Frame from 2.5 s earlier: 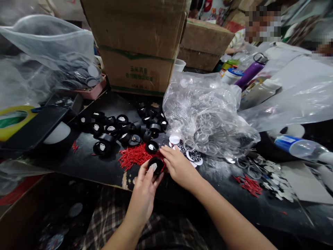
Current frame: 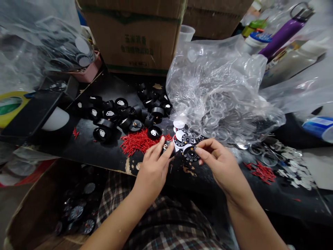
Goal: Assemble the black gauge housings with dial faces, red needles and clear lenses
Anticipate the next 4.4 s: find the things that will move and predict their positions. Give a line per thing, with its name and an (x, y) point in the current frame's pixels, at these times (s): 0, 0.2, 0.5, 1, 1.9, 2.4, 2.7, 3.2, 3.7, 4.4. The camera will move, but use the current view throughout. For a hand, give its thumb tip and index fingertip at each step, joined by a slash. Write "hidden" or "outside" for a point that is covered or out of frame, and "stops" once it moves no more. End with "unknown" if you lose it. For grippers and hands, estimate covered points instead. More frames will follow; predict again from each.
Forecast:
black gauge housing: (166, 147) (157, 146) (166, 156) (173, 162) (155, 166) (155, 161) (158, 160) (165, 159) (166, 164) (169, 162)
printed dial face: (191, 153) (188, 156) (188, 158) (177, 166) (155, 166) (156, 161) (158, 160) (166, 159) (167, 161) (169, 162)
left hand: (173, 162)/(170, 145) (157, 150)/(157, 138) (161, 156)/(166, 149) (173, 164)/(174, 153) (157, 167)/(156, 160) (155, 160)/(155, 152) (155, 158)/(158, 151) (169, 162)/(169, 150) (168, 168)/(168, 156) (165, 163)/(168, 154)
right hand: (196, 148)/(197, 149) (192, 151)/(192, 152) (191, 153)/(191, 153) (179, 158)/(183, 163) (175, 147)/(172, 145) (171, 151)/(174, 154) (172, 158)/(174, 161) (173, 162)/(173, 168) (172, 167)/(179, 178) (175, 162)/(175, 168)

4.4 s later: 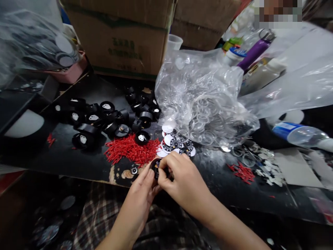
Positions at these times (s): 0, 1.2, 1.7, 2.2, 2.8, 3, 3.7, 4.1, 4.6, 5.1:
black gauge housing: (158, 169) (164, 176) hidden hidden hidden hidden hidden hidden hidden hidden
black gauge housing: (82, 141) (82, 141) (82, 141) (76, 142) (151, 173) (145, 164) (158, 171) (158, 178) (142, 174) (147, 162)
printed dial face: hidden hidden hidden hidden (180, 160) (168, 165) (162, 174) (160, 179) (142, 174) (148, 162)
left hand: (154, 170)/(157, 160) (167, 176)/(167, 159) (74, 211)/(73, 195) (90, 142)/(73, 129) (140, 163)/(150, 156) (138, 158)/(148, 151) (157, 174)/(161, 160) (162, 180)/(163, 168) (145, 174)/(144, 166) (146, 165)/(147, 155)
right hand: (164, 168)/(163, 174) (165, 152)/(166, 167) unknown

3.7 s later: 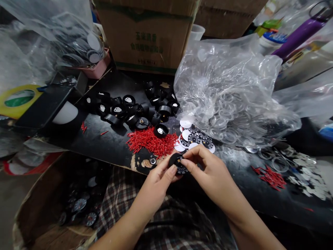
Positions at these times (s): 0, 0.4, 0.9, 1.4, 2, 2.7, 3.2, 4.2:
black gauge housing: (177, 162) (176, 170) (160, 164) (166, 153) (169, 155) (170, 160) (175, 160) (177, 157)
printed dial face: (181, 166) (177, 171) (160, 164) (166, 153) (171, 155) (173, 158) (175, 160) (177, 157)
red gauge needle: hidden hidden hidden (177, 151) (171, 160) hidden hidden (176, 157)
left hand: (176, 165)/(179, 153) (180, 172)/(181, 161) (164, 164)/(161, 157) (164, 156)/(165, 147) (170, 158)/(168, 147) (172, 165)/(173, 154) (170, 160)/(172, 151) (171, 154)/(177, 149)
right hand: (183, 160)/(184, 160) (183, 168)/(183, 163) (180, 141)/(180, 143) (177, 155)/(178, 156) (177, 161)/(176, 166) (176, 166)/(182, 177) (180, 160)/(179, 165) (203, 145)/(195, 137)

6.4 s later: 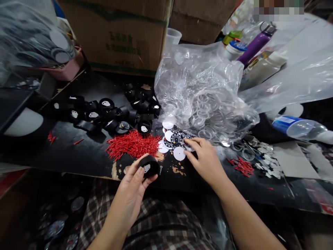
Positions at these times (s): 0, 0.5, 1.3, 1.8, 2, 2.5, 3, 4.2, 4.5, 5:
black gauge housing: (149, 166) (152, 167) (153, 166) (156, 171) (156, 176) (136, 171) (136, 166) (149, 162) (148, 164) (149, 168)
printed dial face: (179, 153) (181, 152) (157, 169) (159, 172) (157, 177) (138, 170) (138, 165) (151, 160) (151, 163) (152, 163)
left hand: (142, 164)/(146, 157) (143, 163)/(152, 157) (149, 167)/(153, 156) (157, 172)/(160, 161) (159, 177)/(161, 165) (137, 170)/(140, 162) (135, 166)/(135, 153) (150, 165)/(151, 153) (152, 167)/(152, 156) (151, 172)/(151, 159)
right hand: (187, 150)/(186, 139) (182, 151)/(179, 151) (162, 162)/(153, 159) (160, 164)/(160, 164) (162, 172)/(158, 166) (159, 156)/(160, 161) (156, 164)/(157, 168) (155, 166)/(156, 171) (157, 166)/(157, 172) (157, 171)/(158, 180)

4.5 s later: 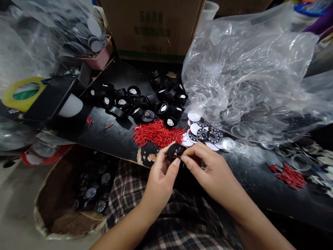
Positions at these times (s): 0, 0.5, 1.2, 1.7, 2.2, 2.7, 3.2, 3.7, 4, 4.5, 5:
black gauge housing: (176, 153) (176, 158) (178, 154) (189, 159) (193, 158) (189, 169) (105, 175) hidden hidden hidden hidden
black gauge housing: (170, 121) (170, 121) (170, 121) (170, 121) (170, 121) (170, 121) (170, 120) (163, 146) (171, 154) (171, 147) (182, 152)
printed dial face: (177, 153) (177, 154) (178, 154) (189, 159) (194, 158) hidden hidden hidden hidden hidden hidden
printed dial face: hidden hidden hidden hidden hidden hidden hidden hidden (214, 137) (188, 149) (186, 156)
red gauge needle: (178, 158) hidden hidden (189, 158) (194, 159) hidden hidden hidden hidden hidden hidden
clear round lens: (228, 144) (228, 144) (228, 144) (232, 144) (195, 157) (189, 170) hidden hidden hidden hidden hidden
left hand: (179, 158)/(179, 146) (177, 162)/(178, 149) (176, 156)/(177, 148) (184, 157)/(187, 148) (186, 155)/(192, 149) (192, 173)/(192, 153) (110, 175)/(103, 163) (159, 149)/(159, 139) (163, 151)/(169, 146) (161, 142)/(171, 135) (180, 156)/(182, 143)
right hand: (184, 157)/(184, 163) (183, 162)/(185, 172) (185, 155)/(183, 160) (226, 147)/(231, 133) (207, 155)/(200, 147) (193, 147)/(192, 163) (171, 128)/(170, 115) (168, 154)/(167, 137) (214, 138)/(213, 130) (192, 152)/(190, 143) (188, 150)/(188, 148)

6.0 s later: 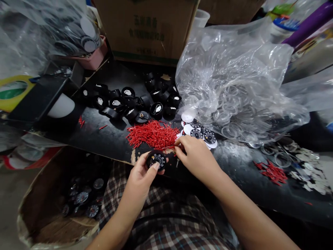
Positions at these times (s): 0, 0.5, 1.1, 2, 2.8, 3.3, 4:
black gauge housing: (157, 160) (154, 155) (154, 146) (155, 148) (168, 155) (171, 151) (173, 160)
printed dial face: (157, 160) (155, 155) (154, 146) (156, 148) hidden hidden (172, 160)
red gauge needle: hidden (169, 148) (171, 150) (171, 152) hidden hidden (173, 159)
left hand: (160, 160)/(159, 153) (158, 156)/(156, 150) (158, 148)/(155, 138) (157, 150)/(155, 137) (171, 158)/(171, 148) (172, 156)/(172, 143) (181, 156)/(177, 152)
right hand: (177, 146)/(176, 148) (173, 147)/(173, 149) (175, 152)/(176, 156) (177, 154)/(175, 157) (176, 158)/(179, 168) (177, 154)/(176, 157) (221, 114)/(222, 115)

